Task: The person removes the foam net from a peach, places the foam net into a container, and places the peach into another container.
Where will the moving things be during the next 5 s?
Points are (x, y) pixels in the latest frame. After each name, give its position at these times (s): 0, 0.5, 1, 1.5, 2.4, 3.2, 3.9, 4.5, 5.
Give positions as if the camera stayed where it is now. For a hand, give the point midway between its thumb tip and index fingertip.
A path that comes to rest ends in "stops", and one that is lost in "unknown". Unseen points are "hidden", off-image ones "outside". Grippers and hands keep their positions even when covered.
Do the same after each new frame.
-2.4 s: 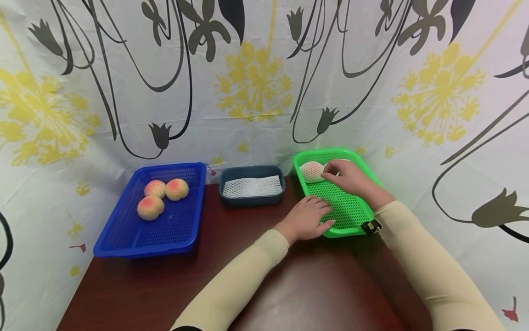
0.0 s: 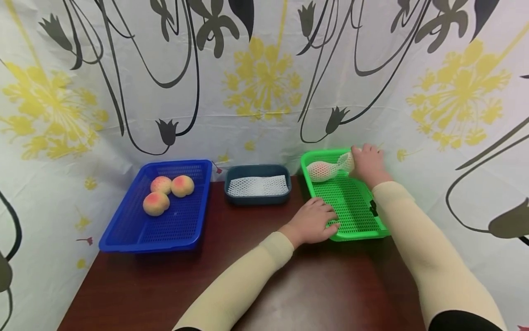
yellow-pink peach: (351, 163) (344, 171) (306, 185) (259, 212) (251, 233) (256, 234) (256, 233) (259, 224) (259, 215)
white foam net: (349, 163) (341, 170) (303, 186) (255, 213) (247, 234) (252, 236) (255, 234) (257, 225) (256, 216)
left hand: (343, 223) (343, 222) (298, 202) (245, 194) (247, 202) (248, 205) (247, 218) (247, 219) (249, 211)
right hand: (356, 162) (348, 170) (312, 184) (267, 210) (257, 231) (262, 224) (264, 229) (266, 222) (266, 211)

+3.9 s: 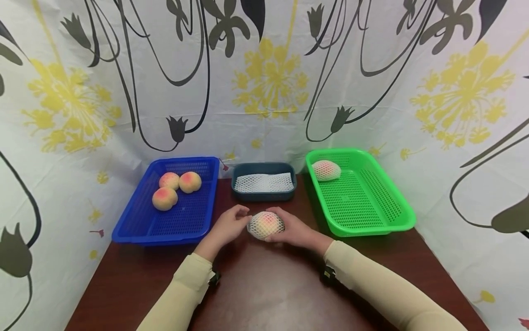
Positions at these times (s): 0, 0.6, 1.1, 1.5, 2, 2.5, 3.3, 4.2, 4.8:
yellow-pink peach: (265, 225) (269, 217) (270, 207) (270, 207) (268, 208) (260, 207) (258, 207) (251, 203) (245, 197)
white foam net: (265, 225) (268, 217) (269, 206) (269, 207) (269, 207) (268, 205) (272, 207) (278, 197) (257, 159)
left hand: (255, 213) (255, 214) (257, 206) (262, 208) (265, 208) (261, 207) (262, 206) (254, 202) (246, 196)
right hand: (271, 224) (273, 217) (274, 206) (273, 207) (272, 209) (274, 206) (283, 207) (288, 197) (270, 159)

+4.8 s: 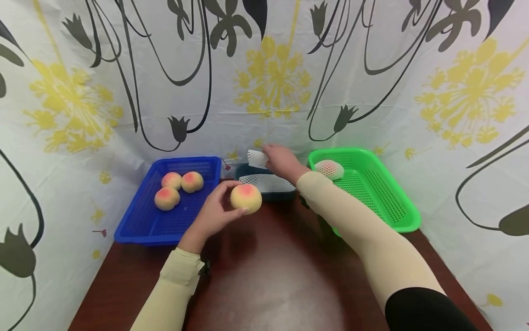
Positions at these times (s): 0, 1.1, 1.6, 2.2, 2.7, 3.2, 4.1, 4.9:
yellow-pink peach: (246, 198) (241, 195) (237, 194) (231, 195) (208, 188) (195, 184) (192, 184) (193, 196)
white foam net: (259, 159) (248, 175) (248, 178) (256, 173) stops
left hand: (248, 197) (243, 194) (239, 193) (236, 192) (213, 189) (199, 184) (196, 186) (197, 195)
right hand: (272, 159) (257, 176) (257, 182) (260, 174) (283, 192) (295, 208) (297, 213) (294, 217)

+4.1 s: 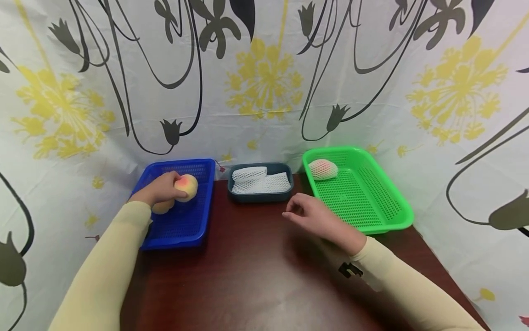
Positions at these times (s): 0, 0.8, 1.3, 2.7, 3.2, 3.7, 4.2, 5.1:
yellow-pink peach: (185, 187) (187, 198) stops
left hand: (189, 189) (191, 198) (189, 196) (287, 208) (331, 208) (353, 218) stops
right hand: (290, 213) (287, 216) (287, 219) (306, 207) (336, 192) (340, 179) (333, 165) (318, 173)

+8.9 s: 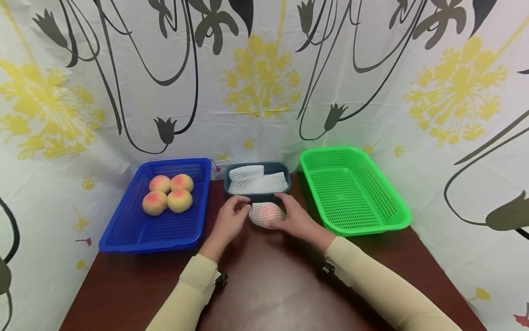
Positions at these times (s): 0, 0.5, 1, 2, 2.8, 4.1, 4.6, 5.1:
yellow-pink peach: (268, 214) (268, 215) (266, 215) (266, 199) (261, 202) (249, 206) (236, 204) (225, 199)
white foam net: (266, 214) (267, 215) (265, 215) (264, 199) (261, 202) (268, 204) (273, 194) (273, 168)
left hand: (254, 203) (253, 203) (253, 202) (250, 197) (259, 203) (254, 203) (241, 201) (229, 195)
right hand: (276, 209) (274, 216) (272, 215) (269, 199) (266, 203) (281, 207) (287, 193) (286, 167)

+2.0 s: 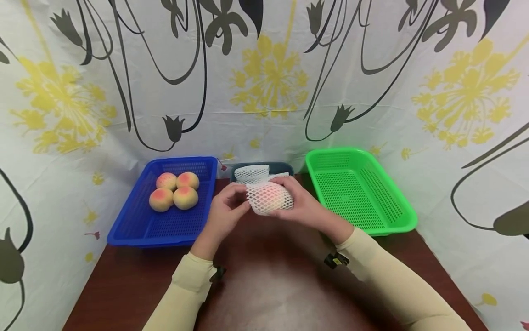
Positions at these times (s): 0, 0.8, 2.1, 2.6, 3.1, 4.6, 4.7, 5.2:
yellow-pink peach: (272, 198) (267, 201) (255, 204) (242, 202) (232, 197) (223, 197) (219, 197) (203, 197)
white foam net: (269, 198) (267, 201) (273, 203) (279, 193) (279, 168) (259, 180) stops
left hand: (256, 196) (265, 202) (259, 202) (247, 199) (235, 193) (226, 193) (224, 193) (209, 194)
right hand: (275, 198) (272, 202) (286, 206) (292, 192) (291, 167) (281, 187) stops

